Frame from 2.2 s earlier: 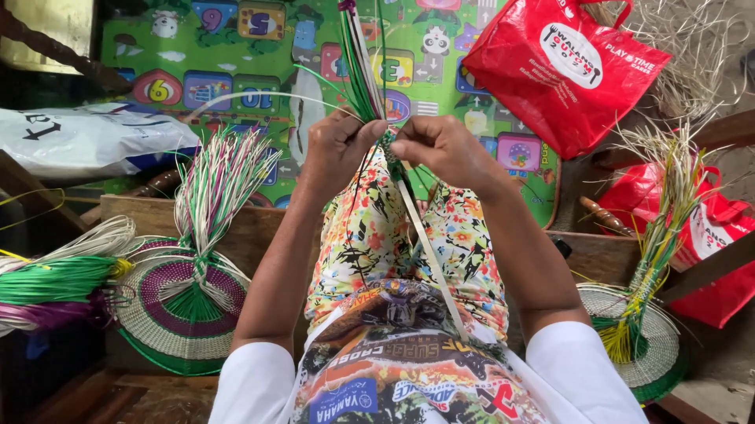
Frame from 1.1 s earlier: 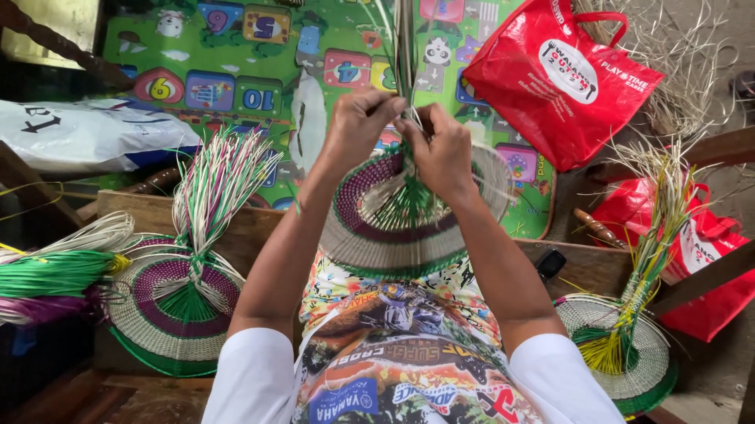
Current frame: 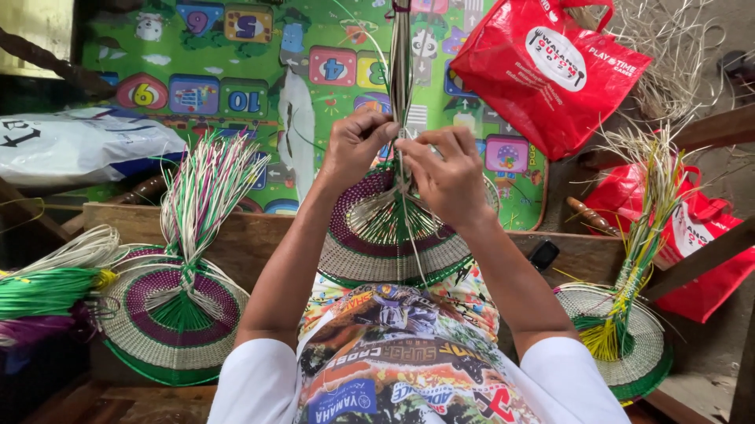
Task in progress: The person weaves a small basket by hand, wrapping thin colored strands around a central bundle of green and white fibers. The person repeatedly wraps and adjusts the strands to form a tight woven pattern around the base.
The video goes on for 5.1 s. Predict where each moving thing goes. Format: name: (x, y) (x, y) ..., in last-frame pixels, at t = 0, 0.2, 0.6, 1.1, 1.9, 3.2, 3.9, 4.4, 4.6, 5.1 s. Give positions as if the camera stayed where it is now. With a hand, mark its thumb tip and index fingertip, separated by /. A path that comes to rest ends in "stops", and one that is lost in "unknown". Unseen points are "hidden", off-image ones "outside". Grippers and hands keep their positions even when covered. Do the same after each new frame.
left hand: (394, 126)/(396, 131) (403, 135)/(405, 129) (413, 130)/(403, 148) (412, 136)/(396, 143) (424, 139)/(398, 151) (399, 116)/(394, 115) (395, 134)/(389, 143) (383, 130)/(373, 151) stops
right hand: (407, 153)/(401, 141) (404, 120)/(404, 116) (421, 97)/(428, 100) (408, 164)/(413, 167) (435, 224)/(438, 216) (383, 140)/(408, 142) (412, 167)/(431, 149) (450, 98)/(445, 74) (441, 86)/(426, 82) (408, 93)/(420, 96)

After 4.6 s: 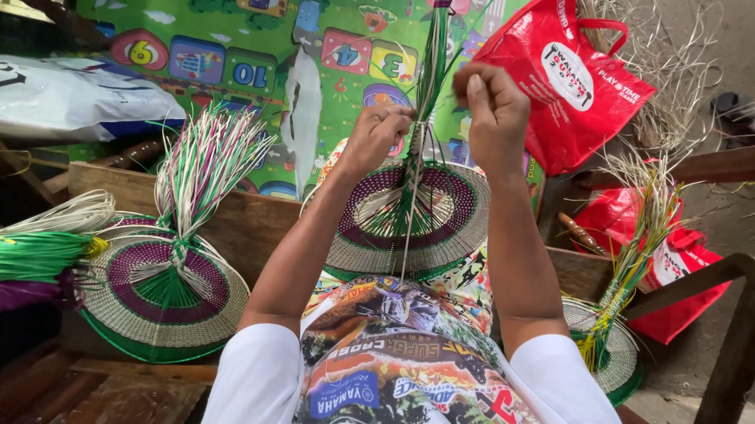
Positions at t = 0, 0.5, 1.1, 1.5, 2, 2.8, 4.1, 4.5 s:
round woven fan with green, white and purple fiber bundle: (409, 191) (411, 191) (412, 192) (418, 201) (411, 202) (408, 202) (416, 217) (413, 203)
left hand: (405, 122)/(388, 140) (408, 119)/(392, 138) (420, 116)/(410, 129) (429, 141)/(423, 137) (422, 127)/(411, 145) (425, 141)/(408, 149) (441, 143)/(413, 149) (412, 131)/(410, 139)
right hand: (474, 79)/(458, 73) (439, 82)/(450, 87) (429, 138)/(423, 134) (441, 78)/(441, 80) (432, 157)/(440, 146) (438, 152)/(440, 160) (489, 172)/(479, 180) (422, 163)/(426, 171)

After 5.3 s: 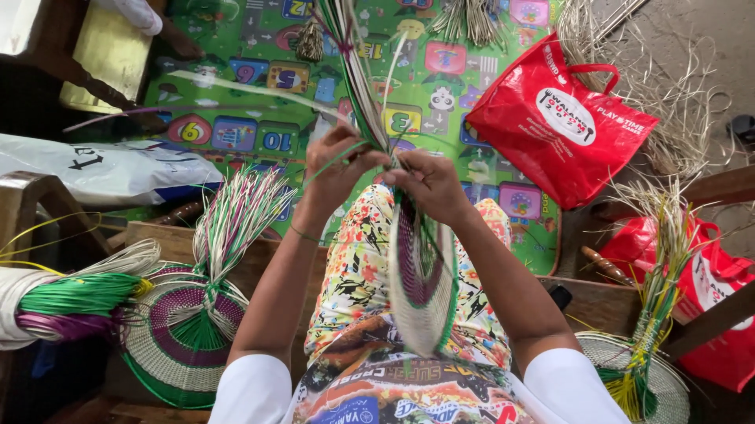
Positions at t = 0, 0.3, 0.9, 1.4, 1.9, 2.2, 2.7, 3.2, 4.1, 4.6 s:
round woven fan with green, white and purple fiber bundle: (407, 218) (411, 210) (409, 224) (403, 227) (411, 229) (411, 227) (411, 227) (400, 224) (400, 226) (407, 234)
left hand: (392, 157)/(373, 159) (406, 132)/(403, 142) (407, 172)/(410, 169) (402, 168)/(399, 181) (408, 172)/(397, 186) (417, 183)/(407, 186) (419, 173)/(401, 182) (406, 167)/(383, 179) (400, 169)/(374, 190) (407, 169)/(394, 184)
right hand: (386, 172)/(389, 174) (399, 154)/(415, 157) (409, 166)/(412, 158) (403, 199)/(405, 183) (412, 193)/(415, 180) (422, 162)/(419, 164) (429, 115)/(424, 110) (421, 246)/(421, 238) (393, 184)/(386, 167) (403, 205)/(413, 197)

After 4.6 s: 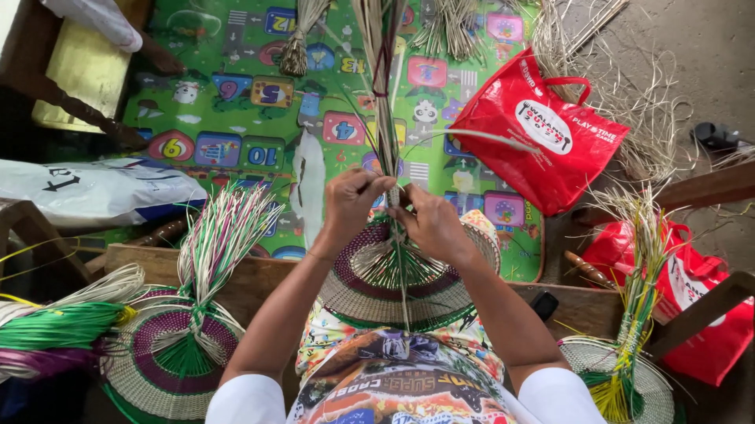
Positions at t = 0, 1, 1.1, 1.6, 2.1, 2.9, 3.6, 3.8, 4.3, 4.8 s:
round woven fan with green, white and purple fiber bundle: (398, 241) (420, 256) (419, 255) (429, 261) (415, 253) (395, 235) (398, 238) (398, 240) (397, 234) (392, 220)
left hand: (396, 178)/(383, 192) (428, 190)/(418, 198) (432, 195)/(412, 199) (453, 209)/(429, 210) (427, 200)/(411, 201) (393, 173)/(381, 177) (397, 185)/(386, 189) (392, 181)/(382, 188) (394, 175)/(382, 187) (381, 151)/(370, 161)
right hand: (392, 214)/(401, 205) (429, 229)/(429, 232) (425, 266)/(424, 265) (494, 170)/(492, 180) (406, 219)/(409, 216) (400, 177)/(416, 153) (400, 197)/(403, 187) (406, 189)/(407, 198) (448, 136)/(433, 144) (374, 177)/(379, 166)

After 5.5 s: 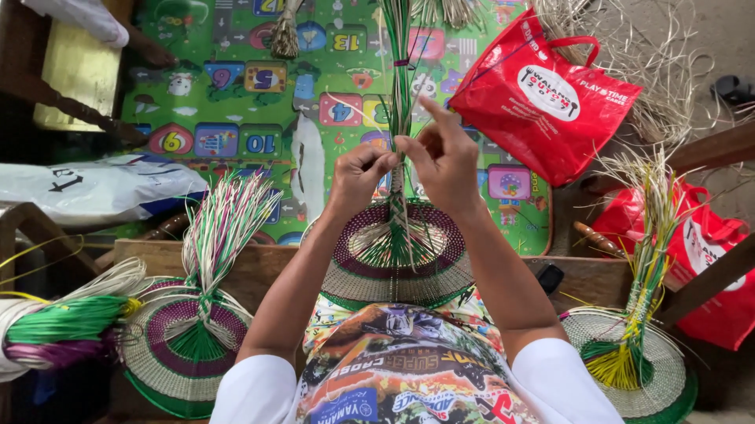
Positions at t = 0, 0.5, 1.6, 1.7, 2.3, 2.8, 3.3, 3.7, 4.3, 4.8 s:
round woven fan with green, white and purple fiber bundle: (398, 226) (392, 233) (393, 234) (394, 235) (414, 225) (378, 209) (384, 211) (389, 211) stops
left hand: (398, 155)/(395, 161) (390, 162)/(386, 166) (398, 171)/(378, 183) (402, 174)/(382, 183) (409, 166)/(401, 175) (363, 130)/(358, 147) (376, 143)/(358, 158) (374, 148)/(364, 157) (373, 126)/(348, 152) (391, 143)/(367, 154)
right hand: (400, 134)/(420, 102) (383, 208)/(399, 199) (395, 197)/(405, 200) (405, 180)/(405, 191) (388, 188)/(394, 171) (358, 151)/(363, 142) (358, 241)/(355, 251) (380, 154)/(384, 165) (393, 108)/(400, 113) (398, 95)/(399, 107)

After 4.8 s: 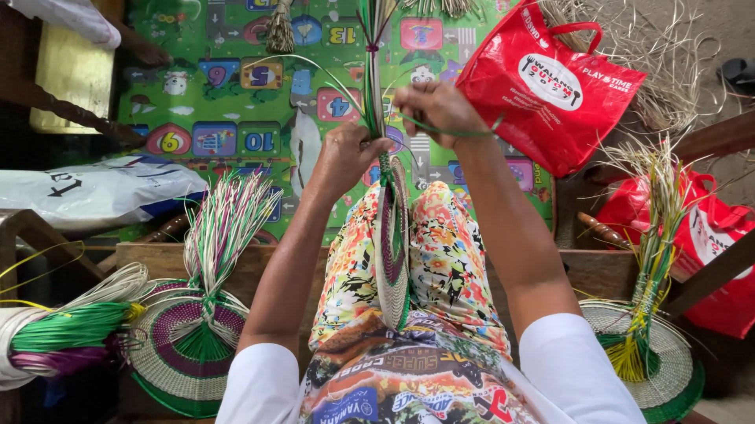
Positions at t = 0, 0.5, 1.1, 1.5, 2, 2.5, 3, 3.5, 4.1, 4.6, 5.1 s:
round woven fan with green, white and purple fiber bundle: (389, 206) (376, 197) (391, 219) (398, 220) (399, 227) (403, 230) (406, 237) (405, 242) (400, 254) (424, 244) (408, 201)
left hand: (391, 142)/(367, 154) (364, 116)/(339, 143) (384, 142)/(376, 152) (392, 152)/(384, 164) (397, 157)/(391, 170) (409, 162)/(396, 169) (423, 170)/(404, 174) (422, 174)/(399, 183) (397, 193)/(376, 207) (375, 184)/(369, 204) (380, 122)/(374, 142)
right hand: (398, 93)/(399, 105) (365, 161)/(353, 145) (380, 180)/(395, 147) (572, 222)/(587, 149) (394, 215)/(399, 212) (403, 217)/(399, 217) (496, 128)/(471, 143) (435, 208)/(444, 212) (420, 161)/(417, 162) (379, 210)/(385, 207) (377, 142)/(392, 142)

